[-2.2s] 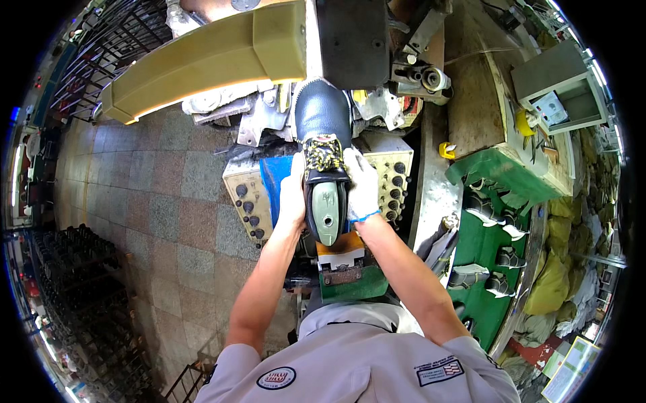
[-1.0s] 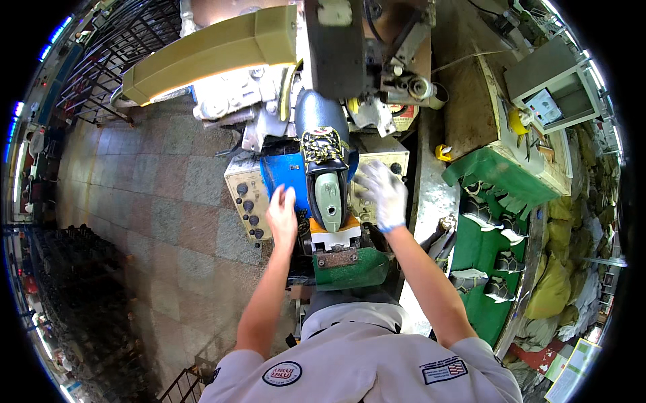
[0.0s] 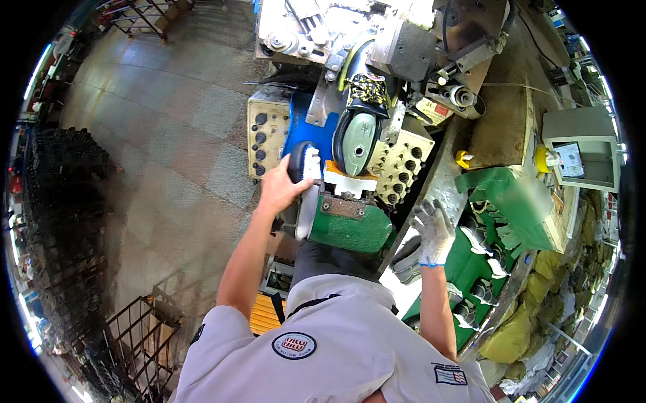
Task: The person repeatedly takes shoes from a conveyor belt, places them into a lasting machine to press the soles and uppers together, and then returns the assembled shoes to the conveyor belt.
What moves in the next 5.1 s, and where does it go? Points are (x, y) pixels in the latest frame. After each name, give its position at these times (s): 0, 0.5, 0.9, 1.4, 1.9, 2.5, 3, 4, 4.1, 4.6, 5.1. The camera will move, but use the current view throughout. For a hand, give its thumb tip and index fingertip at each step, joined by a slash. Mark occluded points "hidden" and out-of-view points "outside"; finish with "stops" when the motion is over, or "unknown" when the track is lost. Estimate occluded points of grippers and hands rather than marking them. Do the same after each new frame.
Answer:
black shoe with yellow laces: (306, 186) (390, 213) (438, 296) (438, 319) stops
black shoe with yellow laces: (485, 293) (485, 293) (485, 293) (485, 293) (505, 328) (487, 267) (375, 153) (366, 105) (364, 102) (371, 96) (364, 91)
left hand: (311, 181)/(293, 155) (408, 195)/(397, 159) (444, 241)/(438, 222) (423, 261)/(422, 248) (398, 263)/(397, 251) (490, 228)/(484, 212) (363, 117)/(354, 106) (333, 105)/(358, 111) (330, 101)/(353, 107) (332, 102)/(356, 108) (321, 99)/(341, 107)
right hand: (439, 212)/(435, 201) (419, 203)/(399, 177) (464, 282)/(453, 273) (458, 313)/(452, 319) (464, 315)/(458, 317) (469, 273)/(465, 260) (415, 156)/(397, 144) (388, 105)/(384, 99) (386, 103)/(380, 96) (387, 103)/(385, 97) (379, 95)/(386, 86)

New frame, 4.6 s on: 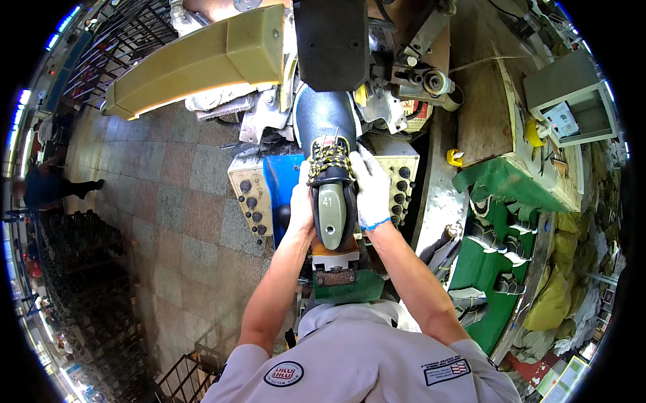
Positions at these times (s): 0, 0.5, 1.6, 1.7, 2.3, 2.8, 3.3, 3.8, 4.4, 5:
black shoe with yellow laces: (285, 217) hidden hidden hidden (300, 225) (279, 247) (435, 263) (464, 339) (464, 342) hidden
black shoe with yellow laces: (329, 164) (322, 158) (329, 166) (329, 166) (327, 177) (327, 177) (327, 177) (309, 179) (307, 234) (307, 234)
black shoe with yellow laces: (485, 238) (485, 238) (485, 238) (485, 238) (485, 238) (485, 238) (485, 238) (485, 238) (482, 246) (435, 238)
left hand: (301, 166)/(328, 161) (291, 165)/(313, 164) (304, 162)/(324, 155) (303, 161)/(324, 155) (315, 234)/(291, 232) (295, 264)/(268, 247) (300, 219)/(279, 199) (304, 182)/(291, 169) (233, 240)/(225, 233) (407, 194)/(399, 189)
right hand: (353, 154)/(351, 143) (342, 148)/(350, 128) (349, 152)/(340, 153) (349, 152)/(339, 153) (429, 232)/(426, 224) (422, 237)/(420, 215) (465, 247)/(447, 238) (483, 328)/(485, 337) (479, 243)/(479, 243) (437, 234)/(422, 219)

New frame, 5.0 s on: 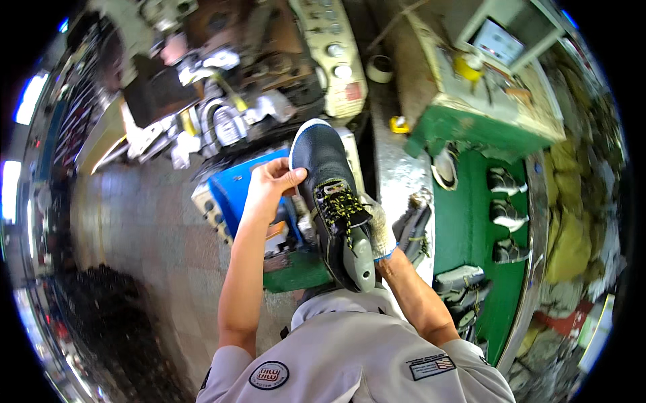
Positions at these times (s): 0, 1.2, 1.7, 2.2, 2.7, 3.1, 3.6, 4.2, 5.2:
black shoe with yellow laces: (269, 236) (269, 236) (269, 236) (269, 236) (269, 236) (276, 236) (266, 264) (438, 271) (462, 308)
black shoe with yellow laces: (334, 201) (226, 166) (227, 161) (227, 162) (227, 176) stops
left hand: (303, 170)/(301, 168) (217, 179)/(237, 172) (221, 172)/(242, 168) (227, 175)/(245, 169) (275, 239)/(254, 226) (282, 255)/(266, 241) (242, 281)/(255, 267) (441, 255)/(433, 238) (395, 253)/(390, 249)
right hand: (356, 200)/(342, 190) (252, 156)/(261, 138) (258, 150)/(258, 149) (256, 152)/(260, 149) (323, 174)/(329, 164) (348, 193)/(353, 183) (280, 248)/(275, 222) (459, 260)/(455, 241) (504, 265)/(502, 263)

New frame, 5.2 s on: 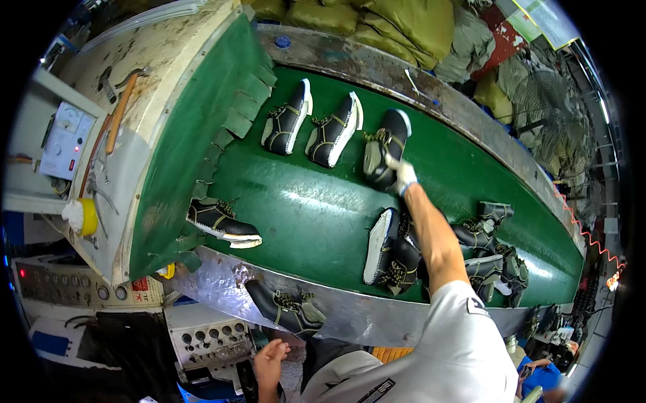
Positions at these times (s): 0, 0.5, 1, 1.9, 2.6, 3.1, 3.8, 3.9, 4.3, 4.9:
black shoe with yellow laces: (387, 149) (245, 362) outside outside outside stops
left hand: (282, 347)/(281, 342) (146, 378)/(169, 356) outside outside outside outside outside outside outside outside
right hand: (385, 157)/(384, 154) (259, 372)/(236, 345) outside/(223, 402) outside outside outside outside outside outside outside/(160, 402)

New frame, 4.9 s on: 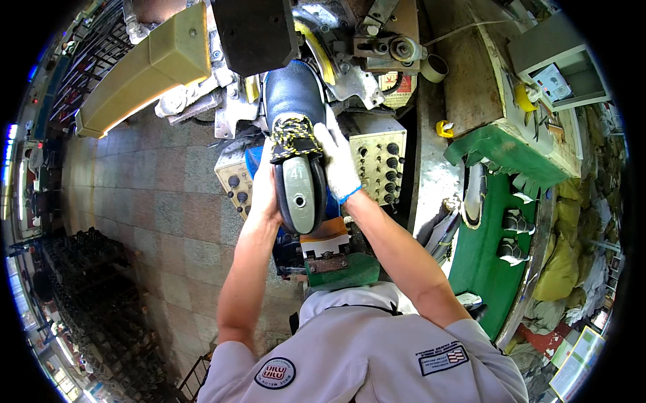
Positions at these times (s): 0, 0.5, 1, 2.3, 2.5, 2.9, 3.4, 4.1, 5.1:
black shoe with yellow laces: hidden hidden hidden hidden hidden hidden (291, 216) (280, 242) (462, 294)
black shoe with yellow laces: (297, 144) (299, 145) (302, 150) (301, 146) (302, 146) (304, 151) (310, 150) (310, 150) (254, 160)
left hand: (265, 144)/(289, 135) (270, 144)/(296, 138) (274, 150)/(299, 144) (273, 146)/(298, 139) (276, 148)/(299, 141) (281, 152)/(299, 143) (298, 233)/(280, 228) (281, 255)/(271, 240) (263, 165)/(250, 157)
right hand: (319, 126)/(326, 107) (322, 132)/(313, 133) (323, 139)/(317, 138) (327, 133)/(315, 137) (327, 135)/(316, 139) (327, 137)/(318, 142) (414, 193)/(407, 184) (417, 206)/(409, 192) (485, 268)/(488, 275)

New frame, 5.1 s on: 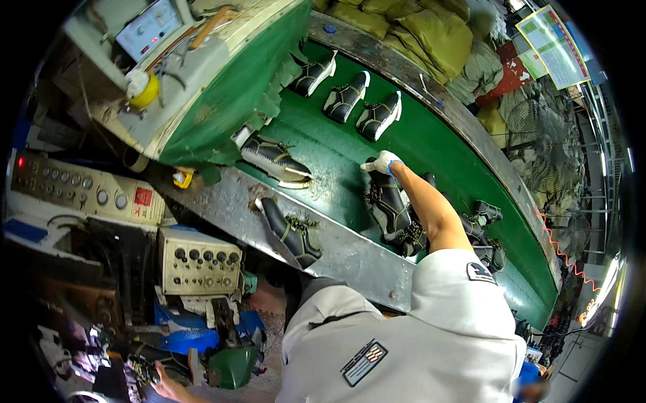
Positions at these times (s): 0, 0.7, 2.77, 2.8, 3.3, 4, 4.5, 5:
black shoe with yellow laces: (387, 199) (388, 214) hidden hidden hidden hidden hidden hidden
black shoe with yellow laces: (380, 116) (383, 123) (146, 349) (146, 350) (146, 347) (143, 353) stops
left hand: (156, 364)/(152, 365) (174, 371)/(173, 374) (145, 354)/(152, 336) (145, 355)/(151, 338) (149, 350)/(149, 331) (149, 357)/(149, 339) stops
right hand: (364, 167)/(379, 160) (378, 127)/(379, 129) (140, 332)/(142, 325) (140, 334)/(141, 327) (138, 333)/(139, 324) (133, 341)/(129, 320) (139, 335)/(140, 329) (137, 333)/(142, 334)

